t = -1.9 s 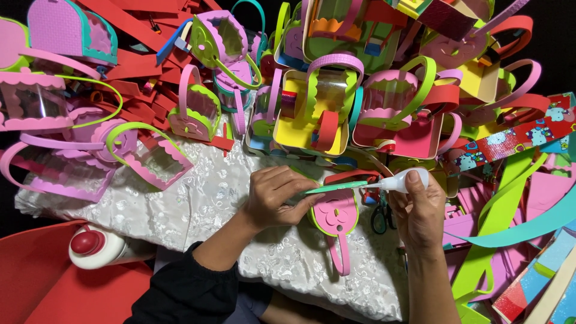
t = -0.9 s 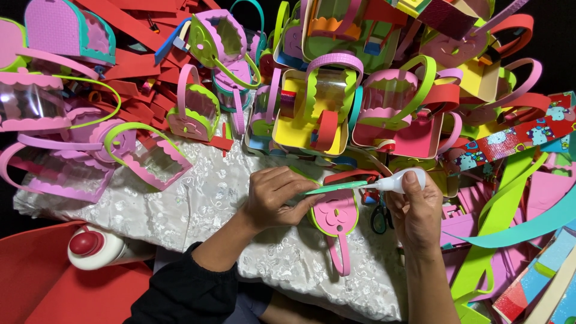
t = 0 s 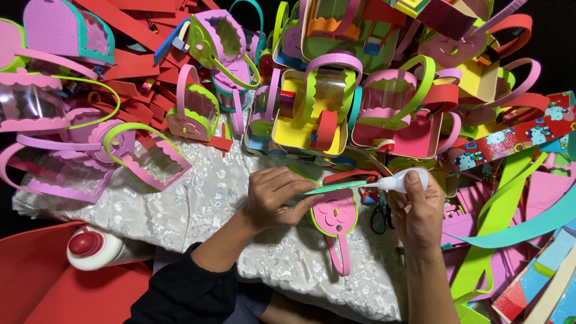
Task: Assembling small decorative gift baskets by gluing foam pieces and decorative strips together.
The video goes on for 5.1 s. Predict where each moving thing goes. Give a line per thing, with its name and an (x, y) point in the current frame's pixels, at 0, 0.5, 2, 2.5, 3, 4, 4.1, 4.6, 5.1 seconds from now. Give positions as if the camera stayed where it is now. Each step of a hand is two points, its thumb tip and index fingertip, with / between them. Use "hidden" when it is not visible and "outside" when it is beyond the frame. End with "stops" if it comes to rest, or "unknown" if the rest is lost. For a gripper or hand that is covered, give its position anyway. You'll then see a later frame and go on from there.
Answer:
small white glue bottle: (403, 181) (407, 180) (420, 178) (419, 183) stops
left hand: (323, 192)/(318, 188) (324, 191)/(319, 188) (319, 186)/(314, 183) (313, 179)/(308, 174) (314, 180)/(308, 176) (310, 175)/(302, 171) (309, 174)/(302, 170) (306, 172)/(299, 168) (313, 179)/(306, 175)
right hand: (410, 173)/(397, 179) (415, 172)/(401, 178) (433, 171)/(416, 175) (435, 177)/(414, 181) (432, 181)/(410, 180) (432, 177)/(413, 177) (430, 176)/(412, 176) (429, 176)/(412, 177) (434, 180)/(410, 179)

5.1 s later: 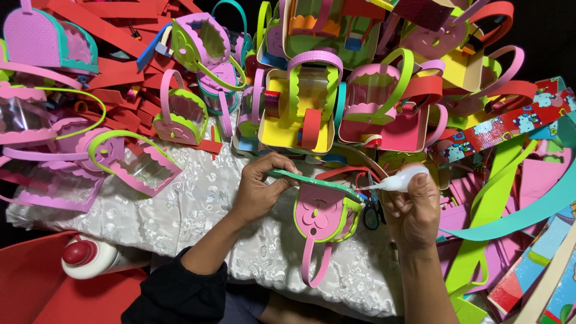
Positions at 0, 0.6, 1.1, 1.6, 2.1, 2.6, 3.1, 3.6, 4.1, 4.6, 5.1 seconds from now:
pink and lime foam basket with green base: (322, 210) (321, 210) (303, 219) (311, 211) (313, 216) (313, 220) (309, 237) (309, 247) (316, 236) (315, 222) (316, 219)
small white glue bottle: (402, 180) (399, 180) (389, 189) (354, 191) stops
red cartoon-print strip with teal back: (501, 128) (501, 128) (501, 128) (501, 128) (505, 129) (504, 128) (497, 146) (491, 176) (464, 194) (453, 185) (478, 197)
left hand: (302, 179)/(294, 175) (302, 179)/(295, 175) (291, 181)/(281, 175) (303, 188)/(285, 164) (311, 199)/(303, 179) (309, 199)/(303, 191) (289, 213)/(295, 213) (300, 221)/(297, 210) (316, 216)/(312, 206) (306, 199)/(307, 192) (311, 198)/(306, 189)
right hand: (423, 174)/(399, 174) (421, 174)/(398, 174) (385, 178)/(384, 188) (401, 173)/(406, 176) (537, 199)/(562, 197) (550, 202)/(553, 186) (456, 220)/(443, 199) (421, 231)/(410, 217) (332, 186)/(330, 185) (474, 167)/(471, 150) (535, 149)/(541, 141)

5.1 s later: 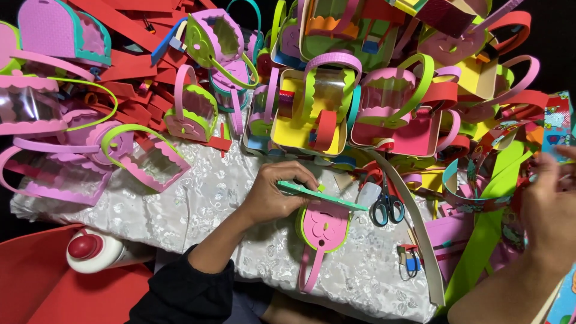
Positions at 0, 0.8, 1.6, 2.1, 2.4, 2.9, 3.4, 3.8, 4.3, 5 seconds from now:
pink and lime foam basket with green base: (324, 221) (319, 217) (314, 217) (314, 218) (314, 220) (314, 223) (315, 223) (316, 222) (312, 209) (311, 210)
red cartoon-print strip with teal back: (486, 204) hidden (462, 190) stops
multicolored strip with beige back: (417, 221) (417, 189) (408, 215) (380, 178) (368, 190) (362, 199) (364, 198) (363, 196) (370, 206) (370, 207)
left hand: (319, 200)/(315, 191) (316, 196)/(314, 174) (321, 198)/(310, 182) (309, 188)/(308, 185) (325, 201)/(307, 189) (324, 200)/(307, 191) (324, 201)/(307, 191) (323, 197)/(319, 193) (324, 228)/(328, 213) (330, 229)/(325, 215)
right hand: (543, 158)/(550, 150) (452, 193)/(454, 189) (354, 207)/(370, 210) (410, 197)/(402, 177) (360, 197)/(357, 188) (352, 206)/(353, 200) (353, 206)/(353, 198) (352, 202)/(354, 199) (351, 219)/(364, 208) (349, 219)/(363, 211)

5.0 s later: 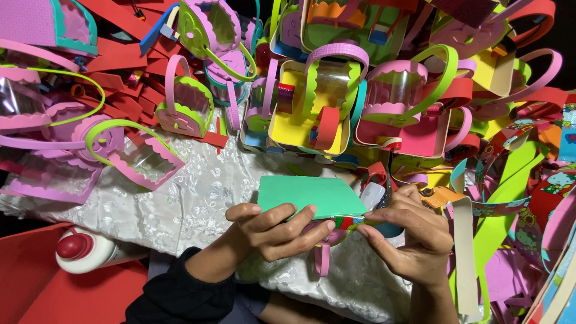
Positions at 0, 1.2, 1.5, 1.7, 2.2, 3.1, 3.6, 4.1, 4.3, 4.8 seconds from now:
pink and lime foam basket with green base: (315, 216) (315, 217) (318, 214) (321, 206) (321, 196) stops
multicolored strip with beige back: (387, 227) (388, 226) (385, 217) (387, 198) (381, 179) (382, 174) (379, 180) stops
left hand: (335, 238)/(331, 222) (334, 233)/(340, 222) (336, 217)/(337, 212) (329, 192)/(333, 190) (324, 170)/(329, 169) (323, 174)/(324, 169) (332, 191)/(324, 180) stops
right hand: (356, 226)/(371, 218) (363, 225)/(371, 214) (362, 212)/(366, 214) (358, 193)/(358, 192) (351, 173)/(347, 155) (351, 180)/(347, 174) (352, 185)/(350, 169) (347, 175)/(345, 169) (348, 173)/(345, 169) (346, 171)/(344, 174)

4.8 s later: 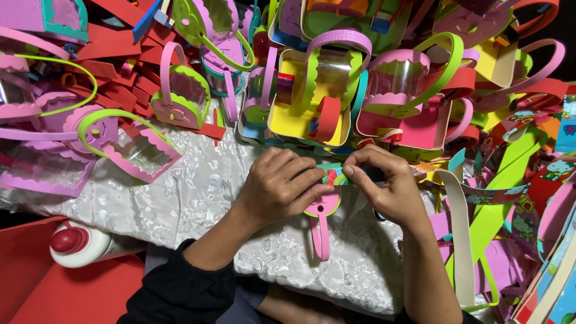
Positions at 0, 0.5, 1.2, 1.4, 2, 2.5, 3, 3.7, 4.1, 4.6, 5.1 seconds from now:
pink and lime foam basket with green base: (320, 192) (321, 189) (320, 197) (320, 192) (319, 201) (315, 198) (306, 192) (333, 198) (337, 194) stops
small white glue bottle: (371, 191) (371, 191) (371, 191) (371, 191) (371, 191) (368, 184) (400, 170) (436, 155) (407, 174) (409, 178) (406, 178)
multicolored strip with beige back: (378, 174) (378, 170) (375, 158) (373, 166) (370, 185) (380, 208) (395, 220) (388, 227) (383, 222) stops
left hand: (334, 185)/(323, 173) (335, 182)/(324, 165) (308, 156)/(310, 138) (301, 149)/(310, 136) (306, 159)/(312, 145) (313, 186)/(318, 185) (303, 194)/(304, 196) (303, 201)/(316, 201) (327, 206)/(334, 211) (283, 203)/(332, 219) (286, 199)/(333, 220)
right hand: (346, 166)/(344, 169) (351, 161)/(347, 157) (374, 161)/(373, 158) (372, 177)/(368, 164) (374, 186)/(388, 185) (363, 185)/(380, 180) (413, 172)/(405, 165) (450, 157)/(458, 120) (419, 168)/(424, 149) (418, 171)/(420, 154) (415, 174)/(418, 156)

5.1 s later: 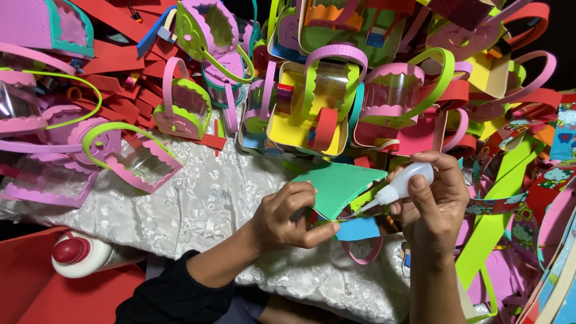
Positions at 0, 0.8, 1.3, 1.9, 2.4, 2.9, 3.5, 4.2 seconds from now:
small white glue bottle: (405, 183) (407, 180) (412, 176) (418, 172) (418, 172) (419, 172) (424, 170) (427, 169)
right hand: (415, 179)/(417, 162) (417, 175)/(420, 159) (422, 171)/(425, 155) (429, 167)/(429, 153) (428, 167)/(429, 154) (429, 167)/(431, 153) (433, 164)/(435, 151) (438, 161)/(437, 150)

